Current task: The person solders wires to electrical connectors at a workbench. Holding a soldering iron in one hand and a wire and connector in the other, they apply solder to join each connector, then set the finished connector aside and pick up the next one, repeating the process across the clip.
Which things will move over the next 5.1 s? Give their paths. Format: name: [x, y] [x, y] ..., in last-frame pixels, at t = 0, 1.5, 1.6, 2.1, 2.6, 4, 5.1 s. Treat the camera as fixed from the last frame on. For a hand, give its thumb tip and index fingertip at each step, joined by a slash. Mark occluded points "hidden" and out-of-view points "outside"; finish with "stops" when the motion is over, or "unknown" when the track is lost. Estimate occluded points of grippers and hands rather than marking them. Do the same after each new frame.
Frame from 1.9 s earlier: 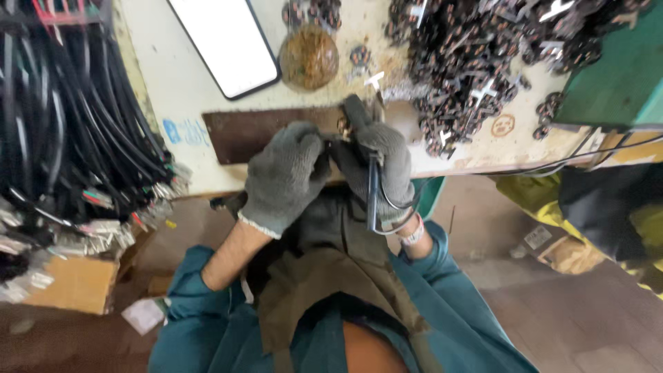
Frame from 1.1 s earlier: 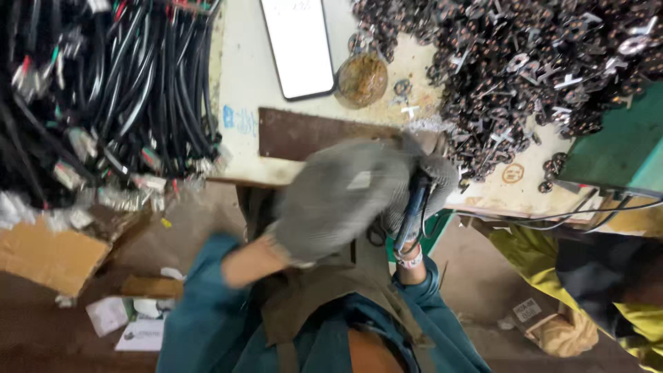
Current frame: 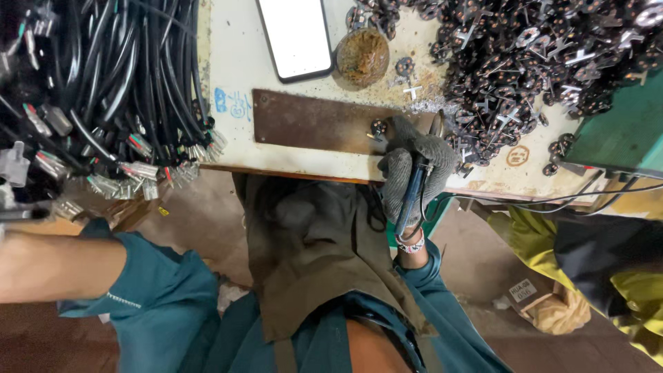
blue-handled soldering iron: [421, 169] [412, 169] [415, 174] [413, 205] [406, 181] [407, 181] [399, 203]
black cable with colored wires: hidden hidden [64, 177] [314, 200] [311, 188] [317, 188] [301, 168]
left hand: [56, 119]/[21, 87] [12, 203]/[33, 169] [83, 182]/[107, 150] [334, 205]/[338, 191] [332, 188]/[333, 173] [348, 180]/[349, 180] [345, 155]/[347, 140]
right hand: [398, 154]/[421, 148] [392, 150]/[407, 145] [397, 155]/[405, 140] [397, 163]/[385, 153] [368, 178]/[393, 160] [361, 176]/[371, 166] [377, 197]/[396, 175]

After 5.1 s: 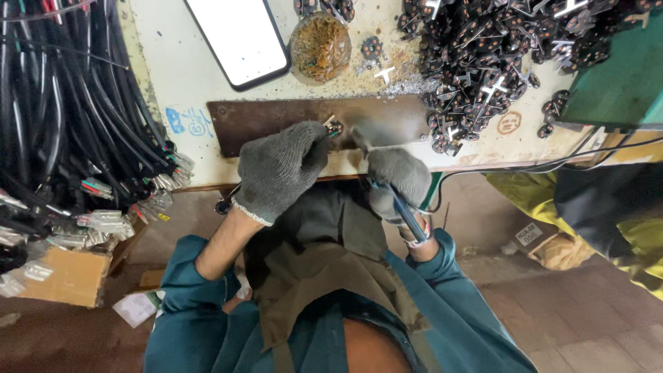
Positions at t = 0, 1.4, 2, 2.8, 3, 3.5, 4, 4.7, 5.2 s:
blue-handled soldering iron: [387, 186] [373, 183] [373, 181] [371, 145] [361, 193] [382, 165] [404, 161] [401, 170] [407, 161]
black cable with colored wires: [278, 168] [280, 168] [279, 166] [279, 166] [280, 163] [289, 171] [288, 168] [299, 170] [264, 139]
small round black connector: [334, 127] [334, 128] [335, 128] [332, 126] [332, 125] [346, 130] [342, 116] [335, 117] [291, 36]
left hand: [323, 147]/[321, 131] [328, 153]/[327, 131] [328, 147]/[325, 130] [325, 147]/[322, 130] [325, 129]/[317, 130] [326, 162]/[328, 140] [323, 157]/[321, 146] [327, 150]/[323, 141] [314, 84]/[304, 79]
right hand: [364, 183]/[380, 158] [357, 171]/[359, 161] [352, 166]/[359, 159] [351, 135]/[369, 128] [335, 167]/[341, 160] [347, 168]/[359, 148] [356, 160]/[386, 131] [363, 149]/[398, 137] [358, 143]/[383, 130]

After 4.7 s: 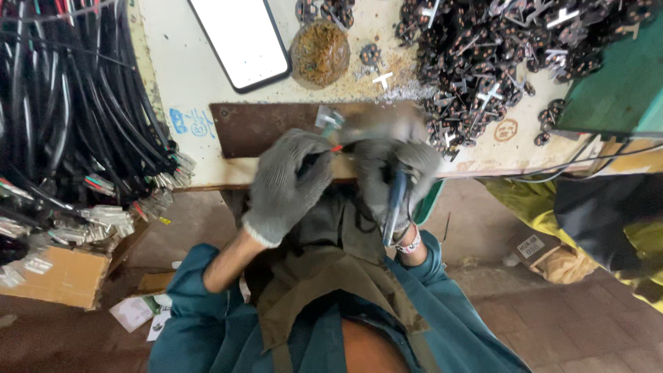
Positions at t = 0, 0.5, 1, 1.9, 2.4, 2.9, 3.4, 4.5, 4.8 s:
blue-handled soldering iron: [400, 176] [405, 167] [374, 167] [379, 170] [375, 165] [387, 165] [375, 197] [378, 193] [379, 190]
black cable with colored wires: [298, 174] [264, 142] [292, 168] stops
small round black connector: [331, 120] [273, 51] [342, 132] [336, 138] stops
left hand: [326, 155]/[322, 146] [314, 89]/[304, 84] [326, 160]/[325, 148] [327, 150]/[326, 137] [328, 154]/[329, 139] [333, 152]/[328, 138] [334, 151]/[328, 144] [337, 156]/[330, 149] [335, 156]/[330, 148]
right hand: [362, 155]/[397, 143] [357, 149]/[382, 136] [344, 152]/[363, 140] [344, 154]/[362, 144] [339, 163]/[358, 141] [347, 165]/[366, 143] [359, 179]/[360, 172] [367, 166]/[366, 173] [360, 173]/[361, 166]

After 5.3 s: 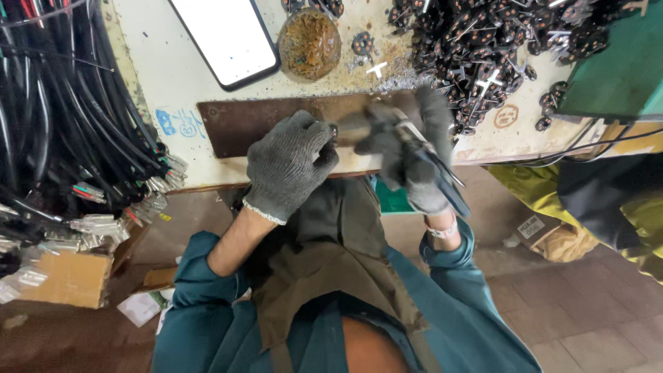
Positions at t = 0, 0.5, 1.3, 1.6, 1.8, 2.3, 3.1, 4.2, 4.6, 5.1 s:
blue-handled soldering iron: [425, 153] [443, 144] [377, 146] [347, 172] [351, 166] [419, 186] [401, 148] [393, 143] [403, 190] [380, 164]
black cable with colored wires: [285, 166] [264, 166] [264, 165] [265, 165] [266, 164] [279, 164] [268, 164] hidden hidden hidden
black cable with colored wires: hidden hidden hidden hidden hidden hidden hidden hidden [302, 193] [279, 179]
small round black connector: [333, 131] [307, 130] [309, 127] [310, 128] [310, 127] [329, 130] [357, 141] hidden hidden hidden
left hand: [331, 147]/[327, 137] [304, 142]/[300, 136] [304, 138]/[301, 137] [304, 138]/[299, 138] [303, 137]/[297, 140] [322, 150]/[314, 146] [272, 170]/[273, 138] unknown
right hand: [403, 175]/[418, 136] [410, 116]/[434, 111] [351, 138]/[375, 127] [355, 165]/[343, 141] [346, 171]/[335, 147] [372, 150]/[383, 139] [365, 127]/[392, 126] [367, 127]/[386, 120] [376, 153]/[384, 145] [364, 149]/[367, 141]

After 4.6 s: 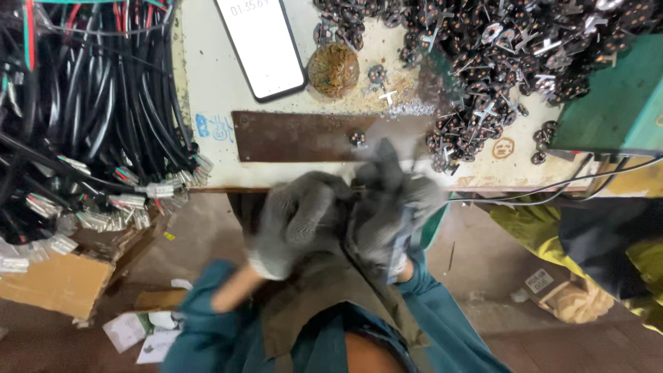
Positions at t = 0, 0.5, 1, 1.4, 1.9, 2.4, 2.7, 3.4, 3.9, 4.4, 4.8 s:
blue-handled soldering iron: [408, 212] [388, 190] [391, 190] [385, 195] [390, 187] [401, 201] [382, 187] [365, 183] [383, 211] [379, 204] [376, 206]
black cable with colored wires: [316, 202] [294, 194] [301, 206] [294, 207] [310, 208] [293, 189] [282, 137] [279, 182] [286, 185] stops
small round black connector: [357, 138] [357, 138] [357, 138] [357, 138] [357, 138] [357, 138] [356, 147] [335, 149] stops
left hand: [352, 192]/[362, 192] [316, 187]/[316, 175] [327, 195]/[325, 181] [318, 187]/[320, 180] [334, 185]/[336, 192] [334, 165]/[323, 155] [321, 96]/[314, 95] [319, 160]/[314, 151] [327, 160]/[324, 151] [329, 161]/[325, 151] [335, 164]/[332, 152]
right hand: [384, 176]/[392, 171] [373, 175]/[377, 168] [343, 192]/[349, 177] [340, 194]/[344, 184] [354, 180]/[373, 166] [365, 173]/[368, 170] [347, 166]/[364, 152] [330, 164]/[356, 156] [356, 200]/[368, 181] [358, 190]/[363, 179] [359, 192]/[360, 186]

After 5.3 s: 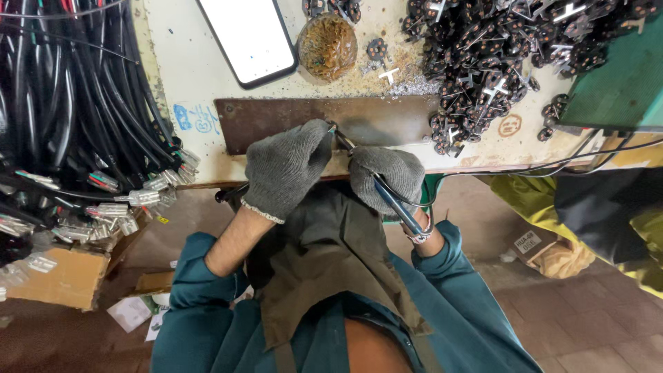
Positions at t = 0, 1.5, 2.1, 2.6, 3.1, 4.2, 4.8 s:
blue-handled soldering iron: [375, 180] [422, 187] [390, 163] [378, 178] [379, 170] [386, 162] [404, 166]
black cable with colored wires: [282, 168] [284, 169] [285, 167] [296, 173] [291, 176] [299, 175] [266, 89]
small round black connector: [331, 127] [337, 131] [335, 132] [335, 127] [323, 115] [341, 129] outside
left hand: [327, 143]/[324, 128] [333, 144]/[329, 137] [335, 142]/[322, 134] [336, 134]/[325, 132] [323, 161]/[322, 151] [332, 161]/[329, 154] [304, 33]/[297, 28]
right hand: [358, 163]/[360, 161] [395, 162]/[385, 170] [350, 149]/[363, 140] [339, 171]/[346, 168] [343, 165]/[364, 150] [352, 157]/[384, 139] [370, 148]/[372, 140]

